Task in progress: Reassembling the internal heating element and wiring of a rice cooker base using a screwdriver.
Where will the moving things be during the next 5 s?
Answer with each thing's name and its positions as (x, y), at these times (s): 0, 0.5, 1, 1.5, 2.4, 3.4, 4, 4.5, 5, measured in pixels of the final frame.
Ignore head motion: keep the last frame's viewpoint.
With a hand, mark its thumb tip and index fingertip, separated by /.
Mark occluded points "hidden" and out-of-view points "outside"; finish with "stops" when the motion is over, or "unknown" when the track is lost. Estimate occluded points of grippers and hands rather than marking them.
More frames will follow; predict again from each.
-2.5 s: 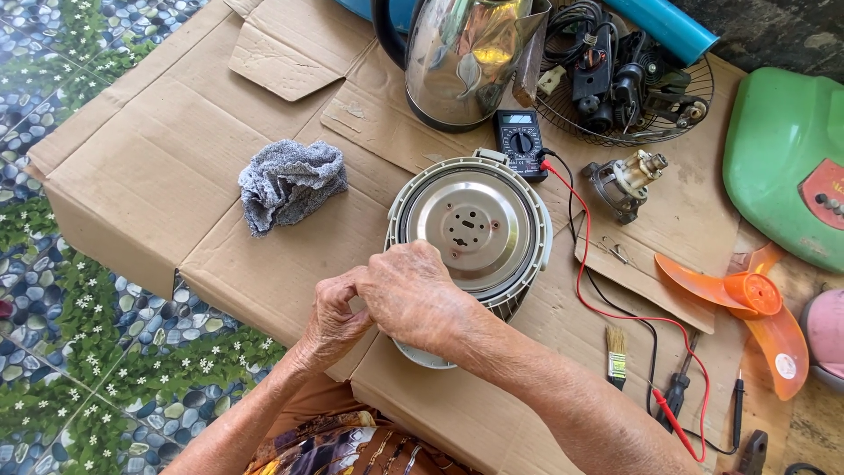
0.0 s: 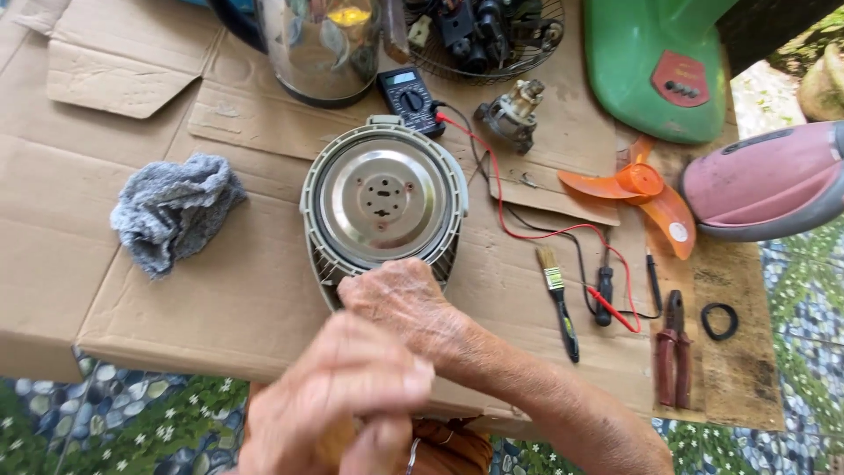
round rice cooker base with metal plate: (384, 214) (381, 216) (380, 219) (381, 217) (412, 203) (433, 201) (434, 209) (404, 196) (401, 194)
left hand: (417, 403)/(417, 384) (319, 307)/(321, 287) (331, 299)/(334, 290) (336, 289)/(337, 289) (350, 253)/(348, 231) (357, 166)/(368, 157) (343, 225)/(339, 227) (404, 303)/(404, 298) (428, 264)/(431, 213)
right hand: (354, 302)/(370, 308) (354, 307)/(357, 305) (339, 299)/(336, 292) (345, 289)/(351, 282) (409, 278)/(406, 267) (385, 197)/(383, 198) (382, 204)/(396, 205) (472, 261)/(484, 266) (491, 263)/(501, 264)

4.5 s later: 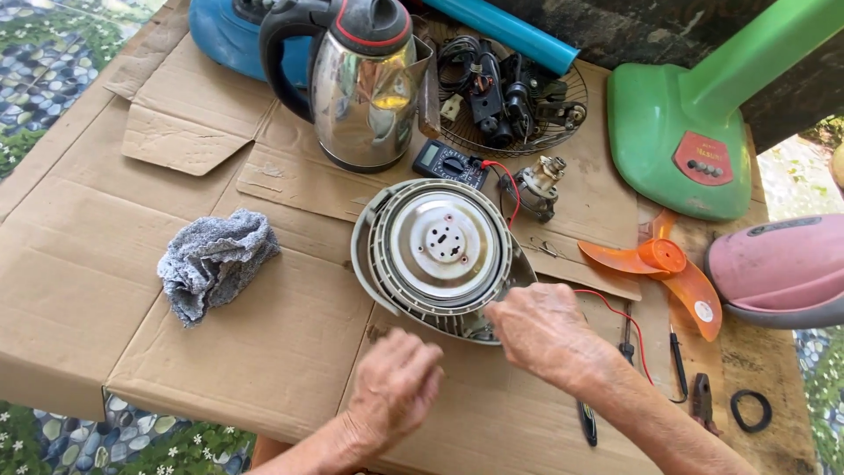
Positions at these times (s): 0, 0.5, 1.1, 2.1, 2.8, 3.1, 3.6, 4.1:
round rice cooker base with metal plate: (439, 257) (437, 256) (441, 255) (429, 267) (429, 266) (428, 266) (425, 269) (420, 270)
screwdriver with silver shaft: hidden hidden hidden (507, 333) (506, 346) (502, 340) (499, 336) (490, 331)
left hand: (434, 364)/(434, 360) (460, 327)/(466, 280) (476, 371)/(488, 315) (453, 370)/(474, 337) (447, 372)/(471, 339) (449, 371)/(471, 337) stops
right hand: (502, 325)/(515, 331) (521, 328)/(532, 330) (537, 324)/(542, 319) (518, 346)/(527, 332) (517, 355)/(520, 342) (516, 352)/(517, 340) (511, 345)/(517, 337) (522, 335)/(514, 331)

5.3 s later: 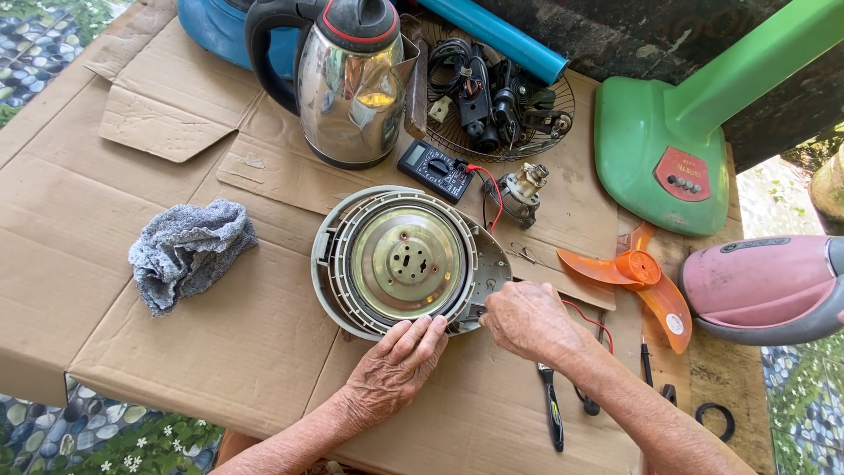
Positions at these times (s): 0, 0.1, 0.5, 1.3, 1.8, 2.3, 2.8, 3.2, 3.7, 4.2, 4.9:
screwdriver with silver shaft: (480, 318) (479, 322) (484, 334) (490, 342) (489, 342) (486, 342) (486, 341) (484, 341) hidden hidden (492, 342)
left hand: (424, 359)/(446, 329) (422, 361)/(445, 331) (416, 368)/(440, 338) (412, 371)/(439, 344) stops
right hand: (487, 320)/(510, 324) (488, 324)/(507, 317) (492, 338)/(501, 324) (495, 348)/(509, 335) (493, 346)/(508, 337) (493, 347)/(507, 337) (493, 346)/(506, 338) (490, 347)/(502, 338) (491, 354)/(483, 347) (478, 341)/(477, 339) (498, 351)/(510, 338)

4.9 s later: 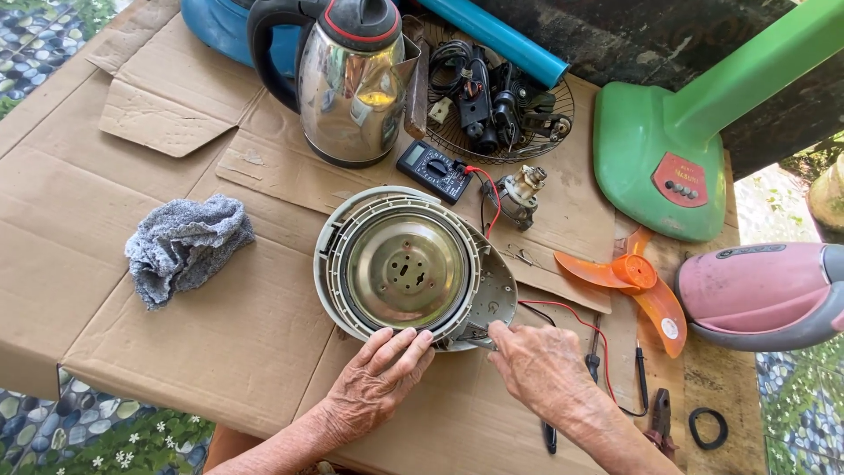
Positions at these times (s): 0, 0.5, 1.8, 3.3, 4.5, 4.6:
left hand: (409, 376)/(434, 346) (407, 376)/(434, 346) (410, 374)/(434, 343) (454, 383)/(466, 328) (492, 364)/(490, 358) (487, 359)/(488, 350)
right hand: (495, 353)/(508, 341) (495, 355)/(502, 341) (488, 350)/(484, 346) (463, 348)/(481, 345) (442, 343)/(469, 332) (456, 350)/(475, 331)

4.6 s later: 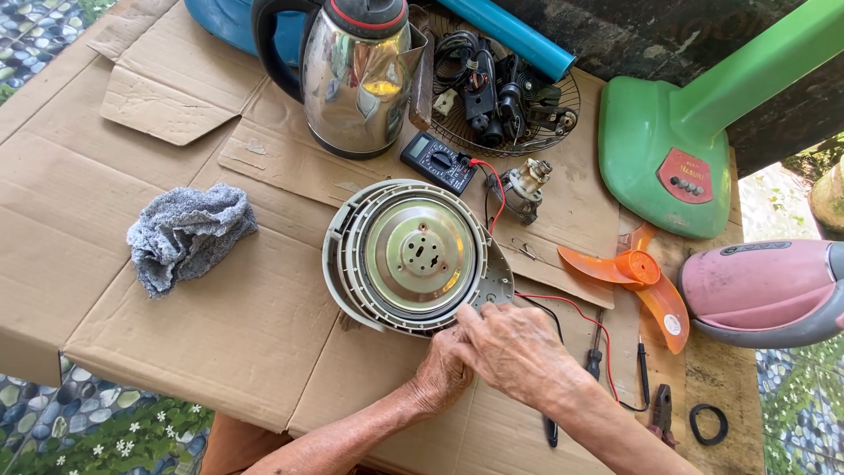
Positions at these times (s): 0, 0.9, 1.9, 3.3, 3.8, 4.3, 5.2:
screwdriver with silver shaft: hidden hidden hidden hidden (476, 326) (489, 321) (513, 312)
left hand: (489, 351)/(490, 342) (452, 363)/(461, 322) (326, 224)/(327, 209) (334, 232)/(329, 226) stops
right hand: (459, 341)/(479, 323) (496, 337)/(495, 334) (492, 333)/(485, 332) (488, 326)/(490, 328) (483, 326)/(502, 332) (488, 339)/(483, 324) (520, 316)/(534, 314)

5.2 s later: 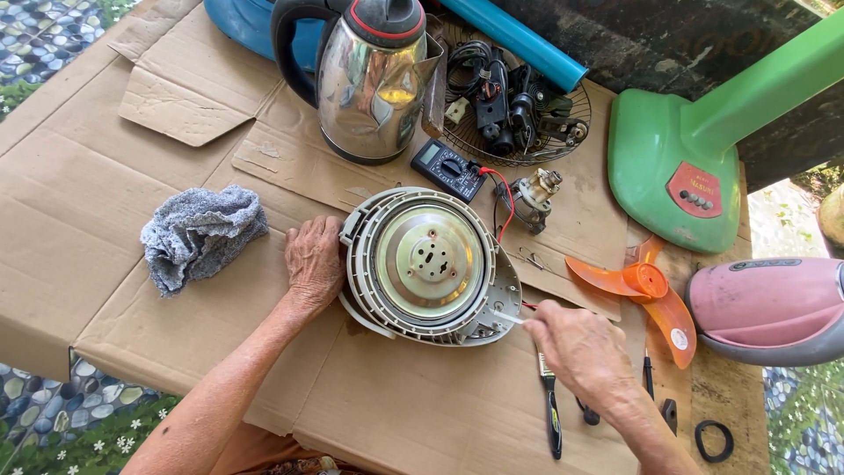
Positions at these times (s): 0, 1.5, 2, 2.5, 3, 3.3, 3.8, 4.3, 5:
round rice cooker base with metal plate: (429, 265) (428, 270) (428, 271) (419, 282) (417, 289) (413, 291) (414, 294) (413, 291) (411, 288)
screwdriver with silver shaft: (522, 322) (530, 319) (529, 322) (532, 331) (535, 341) (548, 347) (513, 396) (491, 382) (486, 379)
left hand: (343, 239)/(338, 232) (443, 194)/(428, 194) (461, 200)/(450, 203) (445, 235)/(447, 215) (448, 275)/(473, 245) (461, 306)/(461, 248) (478, 323)/(462, 259) (477, 317)/(460, 254) (475, 307)/(454, 243)
right hand: (530, 326)/(544, 325) (522, 329)/(517, 321) (520, 333)/(517, 325) (520, 338)/(519, 325) (519, 349)/(519, 337) (541, 361)/(531, 339) (514, 404)/(514, 381) (499, 395)/(492, 376) (498, 400)/(491, 371)

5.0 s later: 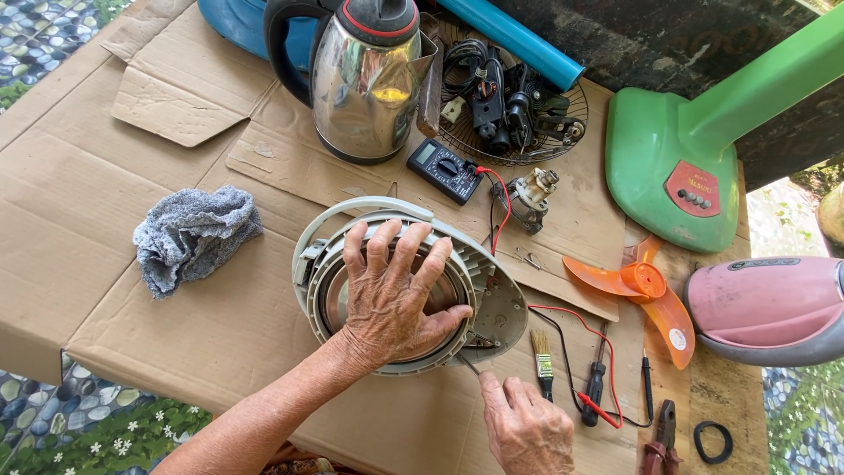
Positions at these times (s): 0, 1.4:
screwdriver with silver shaft: (483, 377) (473, 343)
left hand: (471, 305)/(448, 241) (454, 274)/(434, 221)
right hand: (495, 398)/(488, 370) (490, 357)/(491, 346)

